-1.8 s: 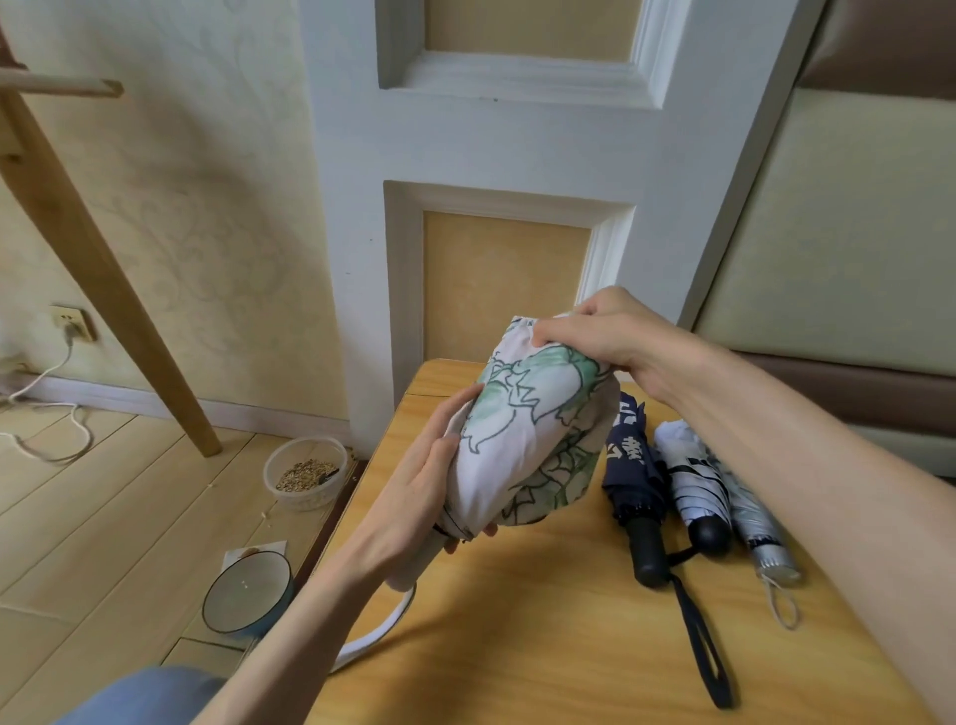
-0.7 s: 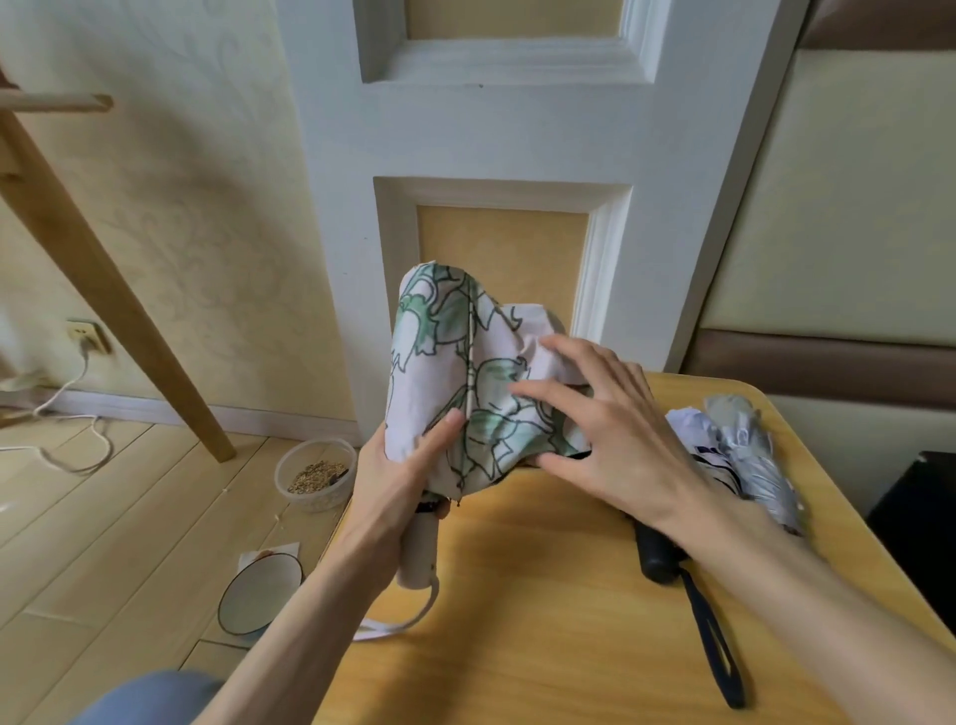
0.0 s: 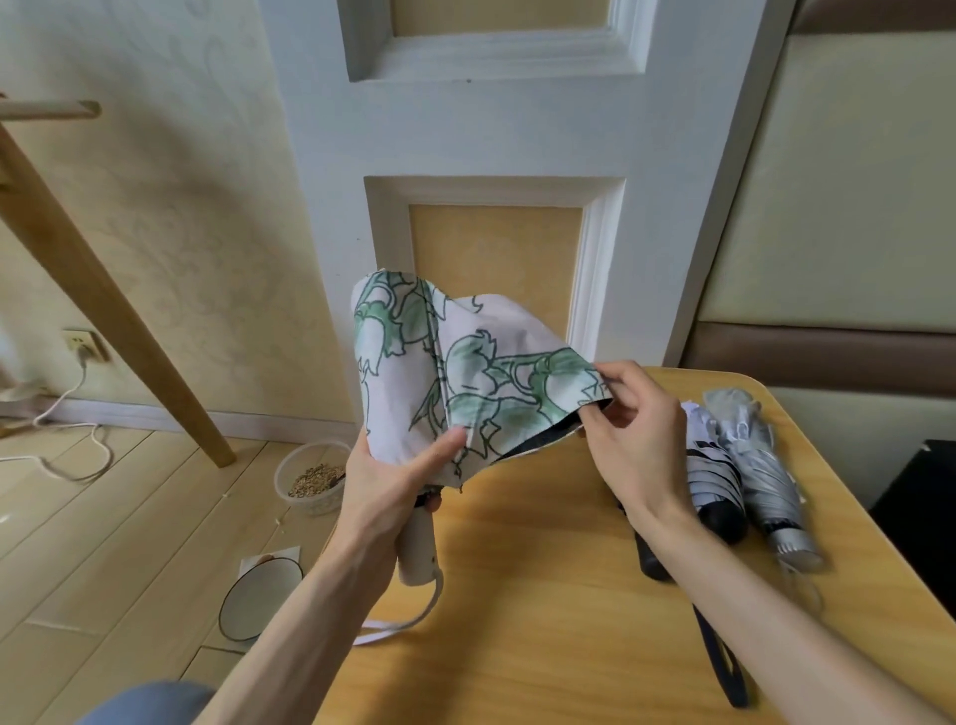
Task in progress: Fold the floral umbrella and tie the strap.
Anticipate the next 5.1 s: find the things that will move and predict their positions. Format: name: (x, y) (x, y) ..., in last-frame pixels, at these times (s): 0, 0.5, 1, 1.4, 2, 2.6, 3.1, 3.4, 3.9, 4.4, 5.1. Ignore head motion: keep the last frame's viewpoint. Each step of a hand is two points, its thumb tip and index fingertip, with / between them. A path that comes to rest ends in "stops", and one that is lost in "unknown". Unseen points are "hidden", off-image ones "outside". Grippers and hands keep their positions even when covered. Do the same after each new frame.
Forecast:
white and green floral umbrella: (418, 399) (433, 409) (436, 395) (404, 380) (424, 383) (482, 421) (479, 412) (475, 414) (477, 410) (472, 406) (488, 422)
left hand: (471, 435)/(430, 432) (474, 467)/(437, 432) (485, 457)/(445, 423) (427, 445)/(399, 391) (416, 469)/(412, 392) (462, 501)/(467, 429) (470, 499)/(459, 429) (467, 493)/(459, 425) (457, 496)/(469, 434) (466, 490)/(463, 430) (507, 498)/(478, 431)
right hand: (579, 401)/(583, 376) (587, 383)/(594, 371) (663, 413)/(628, 395) (578, 434)/(559, 391) (556, 389)/(539, 357) (637, 455)/(643, 468) (654, 442)/(630, 448) (680, 460)/(659, 467) (685, 445)/(682, 451) (665, 419)/(642, 413) (663, 397)/(660, 393)

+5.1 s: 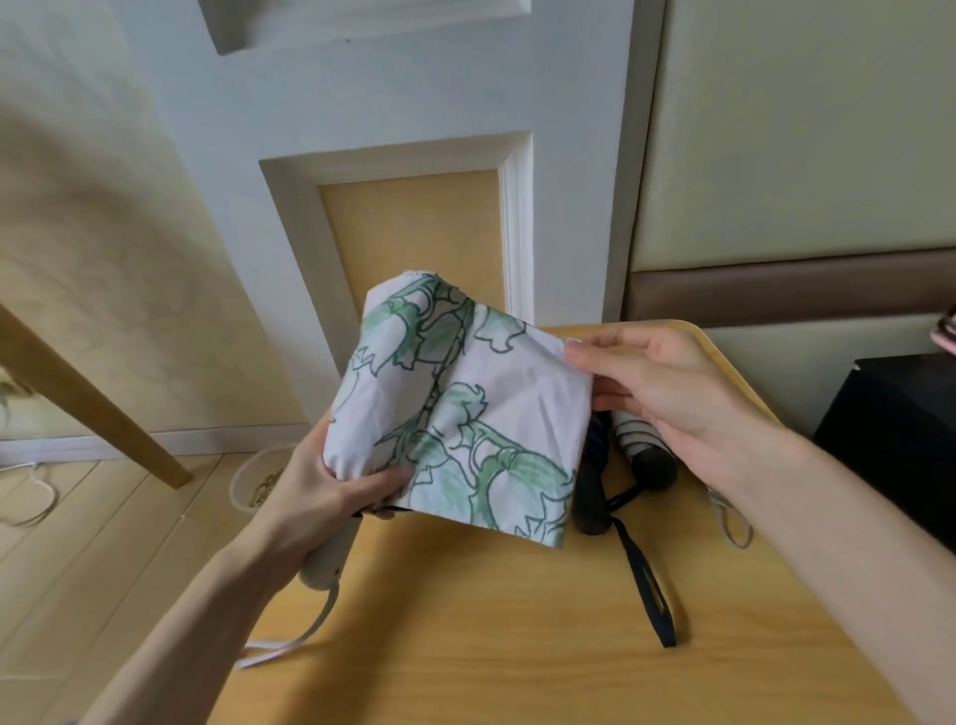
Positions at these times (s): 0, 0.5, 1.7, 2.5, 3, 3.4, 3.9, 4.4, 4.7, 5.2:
white and green floral umbrella: (396, 404) (450, 426) (413, 419) (358, 394) (392, 400) (388, 402) (371, 401) (376, 397) (372, 395) (359, 398)
left hand: (424, 478)/(394, 414) (465, 497)/(435, 495) (353, 408)/(372, 350) (375, 450)/(381, 424) (427, 448)/(411, 421) (417, 437)/(410, 405) (400, 422)/(408, 413) (429, 438)/(421, 433) (422, 455)/(409, 427) (406, 456)/(378, 439)
right hand: (569, 353)/(570, 349) (413, 292)/(424, 295) (418, 304)/(434, 316) (456, 329)/(455, 313) (506, 366)/(514, 301) (524, 417)/(516, 365) (550, 403)/(552, 369) (572, 424)/(563, 400) (601, 419)/(570, 394) (569, 420)/(551, 405)

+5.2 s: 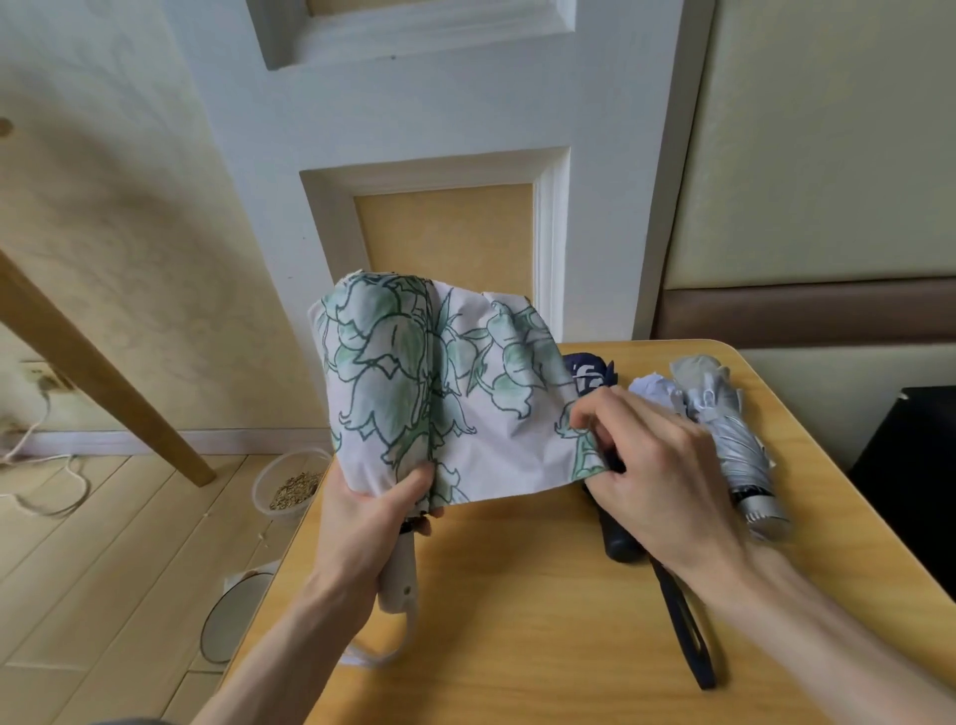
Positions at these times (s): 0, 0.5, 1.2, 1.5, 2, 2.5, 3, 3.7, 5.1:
white and green floral umbrella: (391, 410) (431, 420) (427, 422) (378, 400) (400, 409) (404, 407) (412, 414) (464, 441) (468, 424)
left hand: (436, 470)/(407, 452) (422, 501)/(415, 452) (416, 504)/(406, 455) (392, 485)/(368, 457) (414, 494)/(391, 455) (436, 483)/(408, 440) (431, 493)/(411, 453) (519, 564)/(508, 467) (401, 431)/(383, 400)
right hand: (604, 441)/(587, 426) (587, 419)/(589, 373) (582, 445)/(646, 464) (632, 396)/(615, 363) (593, 401)/(588, 379) (548, 427)/(551, 415) (594, 368)/(590, 369) (508, 315)/(489, 299) (478, 306)/(498, 318)

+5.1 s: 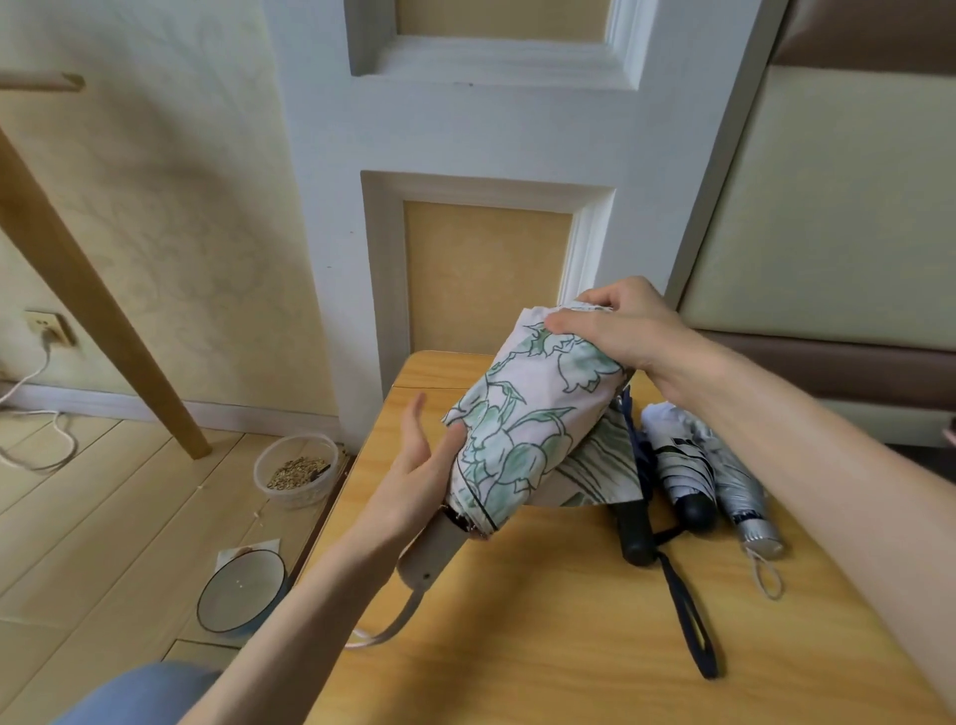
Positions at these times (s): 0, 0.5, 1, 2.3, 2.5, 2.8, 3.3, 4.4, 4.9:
white and green floral umbrella: (520, 426) (497, 413) (466, 413) (439, 403) (454, 413) (480, 435) (466, 413) (516, 398) (441, 405)
left hand: (463, 425)/(439, 395) (492, 481)/(478, 411) (488, 461)/(468, 448) (463, 444)/(443, 415) (494, 447)/(453, 405) (531, 544)/(498, 399) (471, 443)/(471, 465) (418, 410)/(387, 344) (449, 366)/(435, 352)
right hand: (544, 323)/(556, 335) (495, 301)/(519, 331) (583, 346)/(590, 350) (589, 355)/(583, 362) (563, 337)/(561, 348) (496, 327)/(487, 338) (501, 309)/(480, 291) (485, 397)/(525, 375) (420, 440)/(445, 375)

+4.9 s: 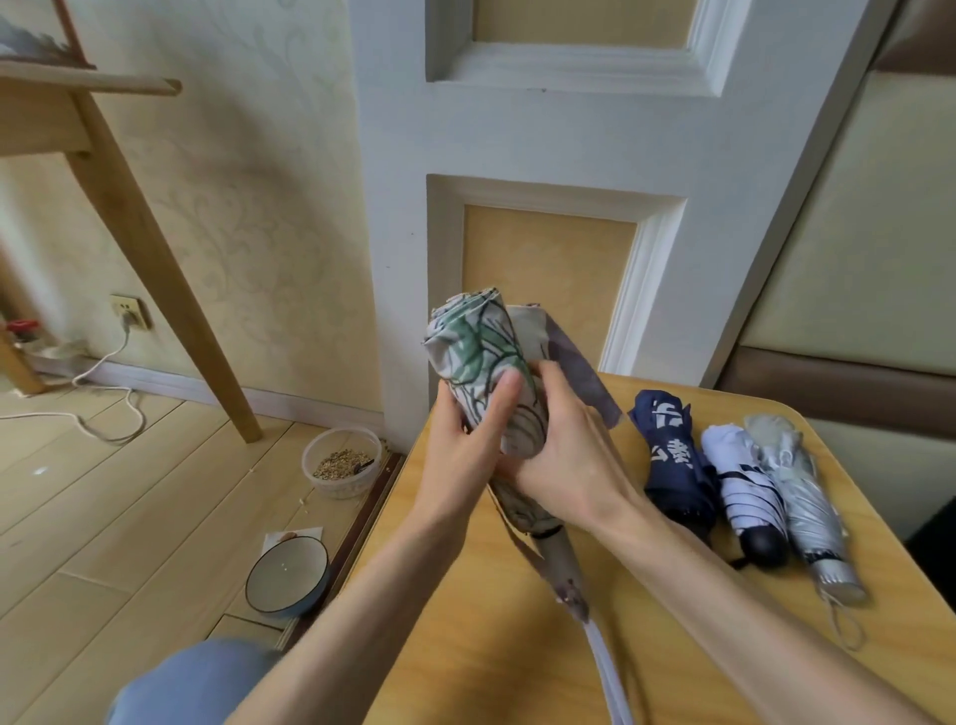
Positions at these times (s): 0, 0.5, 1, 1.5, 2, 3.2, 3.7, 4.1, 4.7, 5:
white and green floral umbrella: (505, 411) (522, 416) (476, 409) (482, 404) (476, 410) (436, 399) (464, 400) (472, 401) stops
left hand: (519, 372)/(501, 357) (551, 431)/(556, 404) (501, 390)/(500, 384) (501, 386)/(526, 383) (496, 376)/(509, 370) (468, 373)/(476, 372) (506, 415)/(504, 383) (510, 423)/(506, 380) (501, 419)/(502, 389) (500, 413)/(493, 395)
right hand: (482, 445)/(510, 381) (530, 423)/(518, 378) (523, 491)/(526, 394) (548, 476)/(539, 414) (566, 449)/(551, 418) (521, 447)/(509, 423) (520, 397)/(522, 414) (530, 393)/(536, 392) (557, 383)/(554, 390) (545, 380)/(548, 412)

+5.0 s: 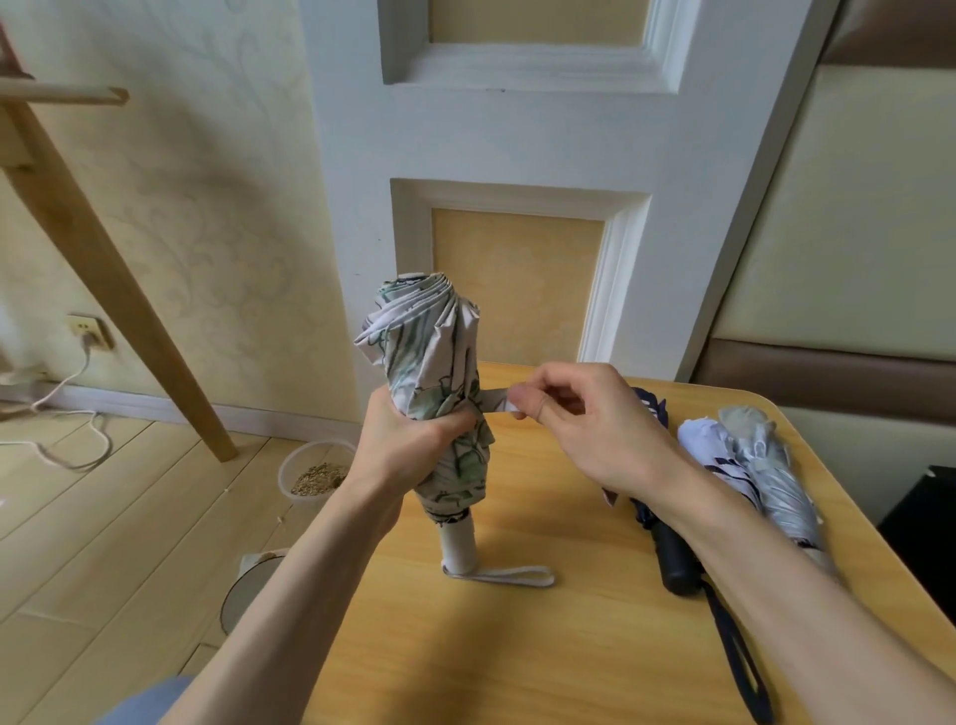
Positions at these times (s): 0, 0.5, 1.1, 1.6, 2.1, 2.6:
white and green floral umbrella: (438, 404) (433, 428) (417, 420) (496, 455) (467, 450) (473, 463)
left hand: (469, 420)/(462, 402) (465, 416)/(458, 403) (451, 387)/(451, 385) (520, 430)/(530, 424) (495, 415)/(500, 415) (503, 428)/(513, 425)
right hand: (511, 385)/(516, 417) (539, 405)/(561, 399) (496, 482)/(509, 445) (602, 533)/(591, 514) (578, 525)/(572, 537) (571, 533)/(570, 592)

